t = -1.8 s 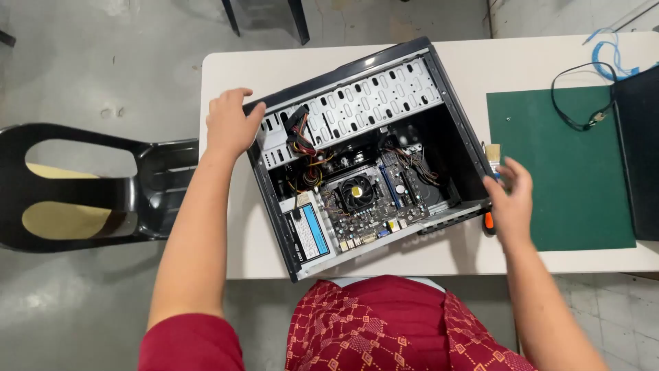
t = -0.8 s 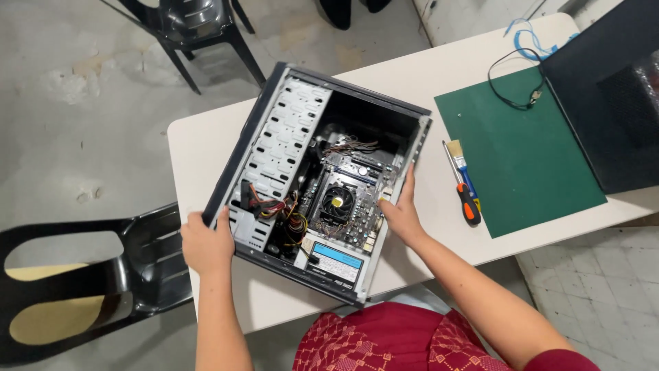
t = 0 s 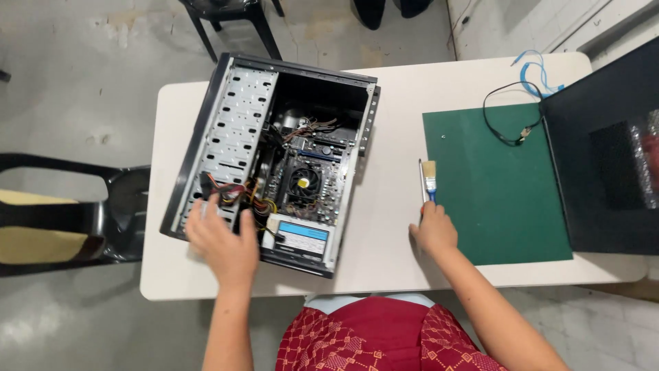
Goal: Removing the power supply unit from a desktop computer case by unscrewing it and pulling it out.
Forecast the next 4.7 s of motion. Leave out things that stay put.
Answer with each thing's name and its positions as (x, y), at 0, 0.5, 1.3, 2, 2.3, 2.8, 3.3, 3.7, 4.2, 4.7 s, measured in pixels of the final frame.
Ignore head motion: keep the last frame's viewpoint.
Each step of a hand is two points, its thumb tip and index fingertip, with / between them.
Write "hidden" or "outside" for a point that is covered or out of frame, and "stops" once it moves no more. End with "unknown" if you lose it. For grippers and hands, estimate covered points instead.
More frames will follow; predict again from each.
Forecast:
orange and black screwdriver: (423, 201) (421, 224) (401, 242) (401, 240) (400, 238) (402, 241) stops
left hand: (246, 211)/(215, 197) (349, 243)/(329, 223) (372, 234)/(373, 240) (369, 231)/(377, 231) stops
right hand: (410, 228)/(425, 213) (430, 234)/(422, 223) (416, 249)/(401, 237) (416, 248)/(402, 236) (416, 248)/(401, 236) (417, 247)/(403, 235) (417, 248)/(402, 235) (415, 249)/(401, 235) (416, 246)/(405, 239) (420, 246)/(411, 239)

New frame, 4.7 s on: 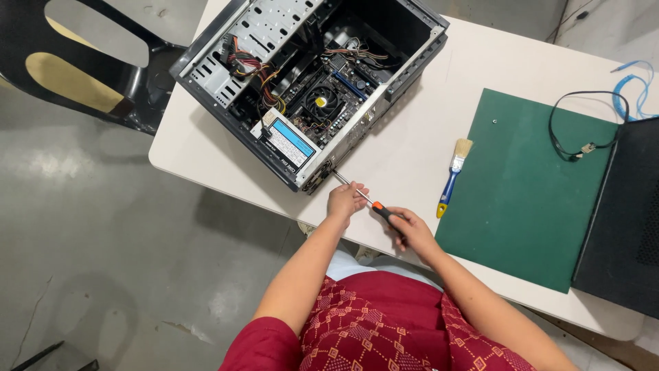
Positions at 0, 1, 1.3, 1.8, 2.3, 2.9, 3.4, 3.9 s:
orange and black screwdriver: (373, 204) (371, 202) (371, 204) (372, 201) (371, 202) (368, 205) (367, 204) (387, 210)
left hand: (353, 182)/(362, 187) (352, 178)/(355, 184) (349, 178)/(355, 181) (350, 175)/(353, 180) (353, 178)/(354, 186) (348, 179)/(351, 185) (352, 181)/(353, 187) (325, 171)/(347, 174)
right hand: (390, 217)/(388, 209) (386, 231)/(389, 212) (391, 216)/(383, 213) (393, 217)/(389, 213) (388, 221)/(390, 211) (388, 215)/(389, 208) (379, 228)/(382, 211) (403, 234)/(402, 217)

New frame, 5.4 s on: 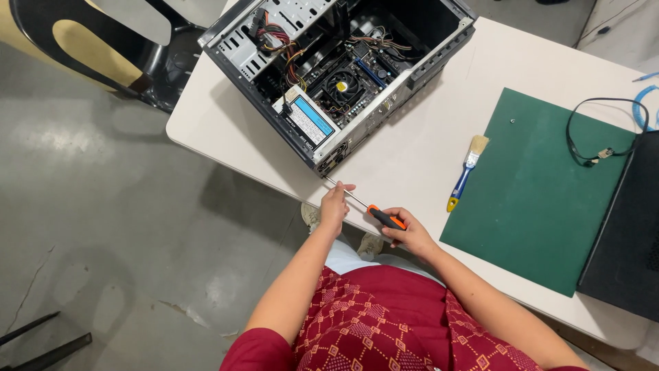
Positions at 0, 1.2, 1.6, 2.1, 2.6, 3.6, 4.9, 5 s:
right hand: (382, 231)/(382, 213) (380, 227)/(376, 221) (386, 227)/(372, 230) (387, 229)/(376, 229) stops

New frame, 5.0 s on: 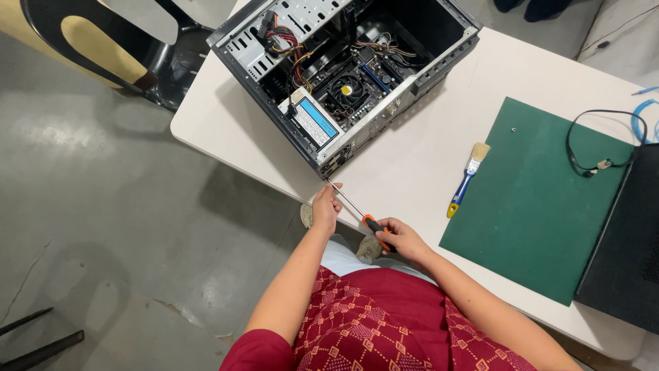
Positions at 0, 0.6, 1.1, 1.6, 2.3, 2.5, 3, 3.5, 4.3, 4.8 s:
open desktop computer case: (342, 64) (342, 64) (342, 64) (342, 64) (336, 53) (335, 48) stops
orange and black screwdriver: (364, 217) (377, 224) (389, 227) (408, 166) (399, 82) (401, 85) (399, 203) (382, 196) (381, 195) (376, 199)
left hand: (330, 184)/(341, 185) (327, 183)/(344, 180) (335, 173)/(341, 185) (365, 185)/(355, 207) (321, 105)/(318, 107) (319, 98)/(316, 103) (347, 185)/(347, 197) (355, 153)/(368, 168) stops
right hand: (376, 235)/(373, 227) (393, 243)/(389, 234) (407, 243)/(405, 230) (403, 186)/(407, 184) (368, 101)/(383, 104) (377, 105)/(391, 109) (401, 220)/(401, 218) (387, 215)/(391, 208) (385, 212)/(392, 204) (393, 214)/(380, 212)

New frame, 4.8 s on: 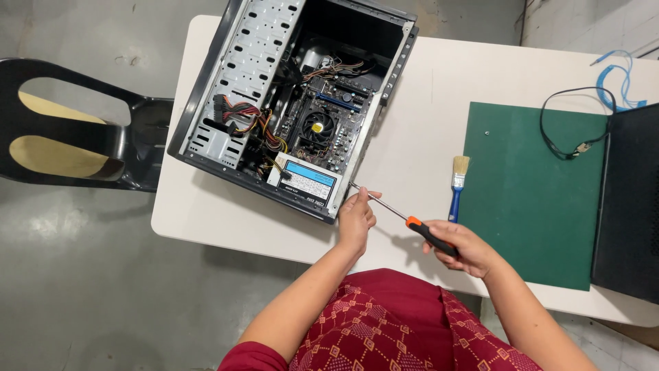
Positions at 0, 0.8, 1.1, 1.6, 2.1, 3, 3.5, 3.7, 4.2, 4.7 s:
orange and black screwdriver: (407, 220) (408, 212) (413, 205) (412, 208) (414, 205) (410, 205) (416, 210) (420, 211) (412, 207) (410, 207)
left hand: (363, 188)/(381, 195) (370, 188)/(386, 193) (377, 186)/(389, 198) (375, 187)/(389, 194) (373, 183)/(385, 190) (365, 185)/(376, 186) (374, 186)/(383, 189) (375, 188)/(383, 190) (365, 183)/(375, 186) (363, 181)/(372, 184)
right hand: (431, 227)/(415, 227) (442, 216)/(433, 221) (441, 223)/(448, 209) (442, 227)/(446, 214) (445, 227)/(453, 212) (449, 212)/(447, 208) (447, 227)/(455, 214) (451, 228)/(459, 216) (444, 224)/(453, 212) (440, 224)/(450, 212)

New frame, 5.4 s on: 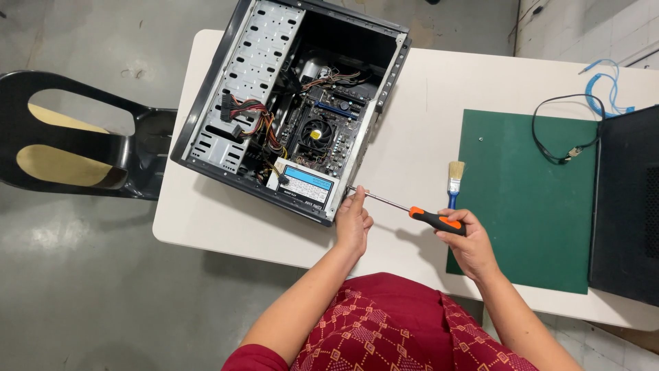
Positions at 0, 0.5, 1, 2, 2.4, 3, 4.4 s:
orange and black screwdriver: (409, 210) (378, 225) (401, 239) (427, 234) (428, 234) (437, 244) (439, 246)
left hand: (361, 187)/(368, 194) (351, 189)/(363, 192) (374, 206)/(384, 207) (334, 242)/(321, 241) (335, 234)/(320, 235) (353, 274)/(342, 253) (360, 247)/(353, 256)
right hand: (438, 233)/(451, 220) (417, 228)/(402, 236) (413, 250)/(404, 246) (437, 248)/(427, 245) (436, 241)/(425, 244) (434, 249)/(432, 255) (428, 256)/(432, 259)

